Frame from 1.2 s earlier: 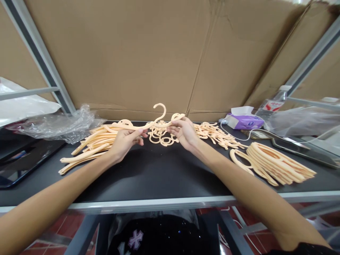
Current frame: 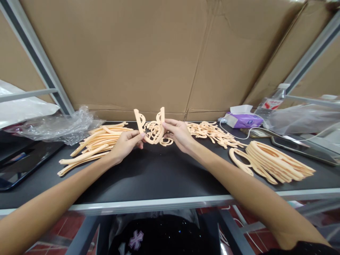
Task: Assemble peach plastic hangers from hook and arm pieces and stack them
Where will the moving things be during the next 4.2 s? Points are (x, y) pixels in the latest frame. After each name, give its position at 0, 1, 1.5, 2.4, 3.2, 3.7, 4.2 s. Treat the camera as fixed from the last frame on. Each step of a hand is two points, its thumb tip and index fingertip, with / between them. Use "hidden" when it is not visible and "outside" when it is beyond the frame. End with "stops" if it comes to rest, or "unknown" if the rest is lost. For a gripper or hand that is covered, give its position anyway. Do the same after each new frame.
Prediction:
assembled peach plastic hanger: (151, 139) (150, 143) (149, 143) (146, 135) (152, 147) (202, 156) (250, 162)
left hand: (147, 135)/(147, 141) (148, 134)/(147, 135) (148, 134)/(147, 133) (153, 147)/(150, 150) (150, 161)/(146, 164) (157, 160)/(155, 167) (157, 164)/(156, 168)
right hand: (161, 123)/(159, 122) (152, 135)/(152, 132) (153, 136)/(153, 133) (147, 138)/(151, 138) (166, 153)/(155, 137) (213, 169)/(214, 153) (248, 166)/(266, 167)

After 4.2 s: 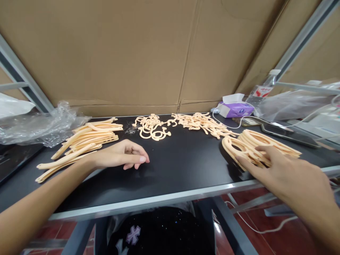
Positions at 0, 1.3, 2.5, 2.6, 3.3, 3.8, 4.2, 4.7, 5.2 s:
peach plastic hook: (159, 135) (159, 135) (159, 135) (148, 140) (144, 137) (99, 105) (98, 110) (106, 118) (121, 129)
peach plastic hanger arm: (63, 166) (63, 166) (63, 166) (63, 166) (63, 166) (63, 166) (86, 157) (143, 157) (147, 151)
left hand: (147, 162)/(148, 165) (148, 163)/(148, 165) (136, 147)/(141, 145) (136, 147)/(140, 144) (143, 146)/(143, 139) (125, 122)/(125, 124) (118, 119)/(115, 119) (126, 127)/(125, 128) (139, 143)/(136, 142)
right hand: (240, 155)/(257, 155) (226, 155)/(231, 148) (158, 140)/(157, 143) (158, 138)/(157, 142) (159, 121)/(159, 126) (141, 147)/(139, 145) (95, 175)/(91, 164) (138, 159)/(137, 153) (148, 149)/(151, 153)

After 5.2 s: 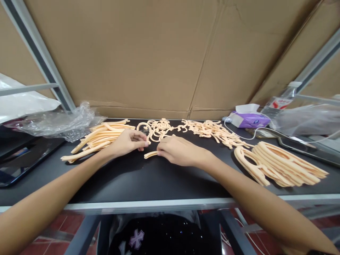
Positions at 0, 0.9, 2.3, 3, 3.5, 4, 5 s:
peach plastic hook: (144, 130) (146, 140) (148, 148) (150, 149) (151, 148) (150, 145) (147, 131)
peach plastic hanger arm: (158, 153) (161, 149) (159, 148) (157, 150) (158, 149) (157, 150) (159, 144)
left hand: (151, 145)/(148, 144) (152, 150)/(150, 149) (150, 150)/(153, 152) (150, 152)/(153, 155) (150, 150)/(153, 154) (150, 149)/(150, 153) (153, 142)/(149, 143)
right hand: (159, 152)/(161, 156) (166, 148)/(168, 153) (166, 145)/(165, 146) (163, 144)/(164, 146) (165, 146)/(165, 147) (164, 146)/(165, 148) (163, 144)/(166, 150)

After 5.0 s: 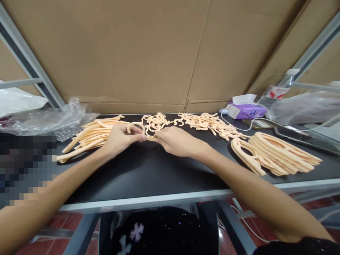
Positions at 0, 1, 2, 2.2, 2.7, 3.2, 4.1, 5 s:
peach plastic hook: (137, 127) (136, 106) (150, 132) (149, 133) (149, 134) (151, 135) (139, 112) (96, 117)
peach plastic hanger arm: (154, 140) hidden (117, 142) (113, 146) (112, 147) hidden hidden (36, 150)
peach plastic hanger arm: (80, 151) (80, 151) (80, 151) (80, 151) (80, 151) (80, 151) (80, 151) (95, 147)
left hand: (148, 138)/(143, 139) (143, 127)/(143, 125) (154, 146)/(150, 146) (152, 146)/(148, 145) (152, 147)/(149, 146) (150, 147)/(151, 144) (138, 130)/(137, 128) (89, 140)/(87, 134)
right hand: (158, 140)/(162, 146) (171, 119)/(166, 121) (195, 121)/(190, 121) (200, 123)/(195, 123) (200, 124)/(195, 123) (181, 125)/(176, 124) (153, 140)/(148, 140) (148, 148)/(145, 148)

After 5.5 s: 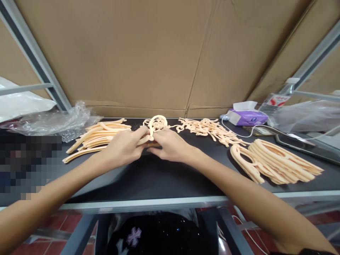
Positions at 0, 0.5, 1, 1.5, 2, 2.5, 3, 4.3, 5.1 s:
peach plastic hook: (156, 122) (155, 123) (151, 127) (151, 136) (152, 137) (153, 142) (156, 146) (160, 141) (158, 138)
peach plastic hanger arm: (147, 141) (161, 147) (163, 146) (161, 140) (162, 141) (166, 144) (163, 145) (160, 145) (159, 144)
left hand: (145, 142)/(146, 139) (150, 140)/(149, 141) (150, 139)/(149, 142) (153, 145)/(153, 146) (152, 145)/(152, 147) (152, 148)/(155, 150) (151, 149)/(157, 150) (153, 148)/(154, 151) (151, 147)/(151, 151)
right hand: (149, 148)/(150, 145) (166, 145)/(168, 151) (167, 145)/(168, 149) (163, 139)/(166, 143) (165, 140)/(166, 145) (167, 148)/(165, 148) (167, 142)/(166, 147) (164, 141)/(165, 146) (162, 145)/(157, 146)

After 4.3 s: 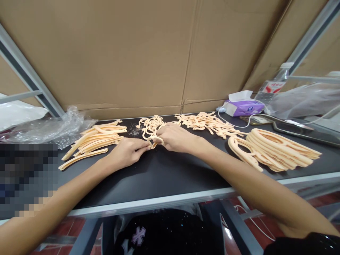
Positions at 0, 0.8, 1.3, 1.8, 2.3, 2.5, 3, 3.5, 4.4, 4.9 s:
peach plastic hook: (156, 140) (153, 137) (150, 137) (138, 116) (140, 117) (144, 121) (147, 130) (146, 128) (144, 121) (146, 130)
peach plastic hanger arm: (156, 144) (156, 143) (155, 142) (152, 137) (159, 140) (165, 149) (166, 147) (165, 146) (164, 148) (166, 148)
left hand: (149, 148)/(151, 150) (148, 147)/(148, 151) (147, 145)/(146, 151) (145, 135)/(145, 138) (144, 136)/(143, 140) (146, 140)/(145, 145) (148, 144)/(146, 147) (146, 143)/(146, 145) (145, 140)/(146, 143) (148, 144)/(147, 148)
right hand: (160, 139)/(161, 144) (158, 144)/(154, 145) (157, 144)/(152, 145) (151, 137)/(157, 144) (153, 129)/(157, 137) (180, 115)/(177, 120) (176, 129)/(170, 129) (165, 131)/(163, 132) (190, 119)/(184, 119) (181, 124)/(178, 123)

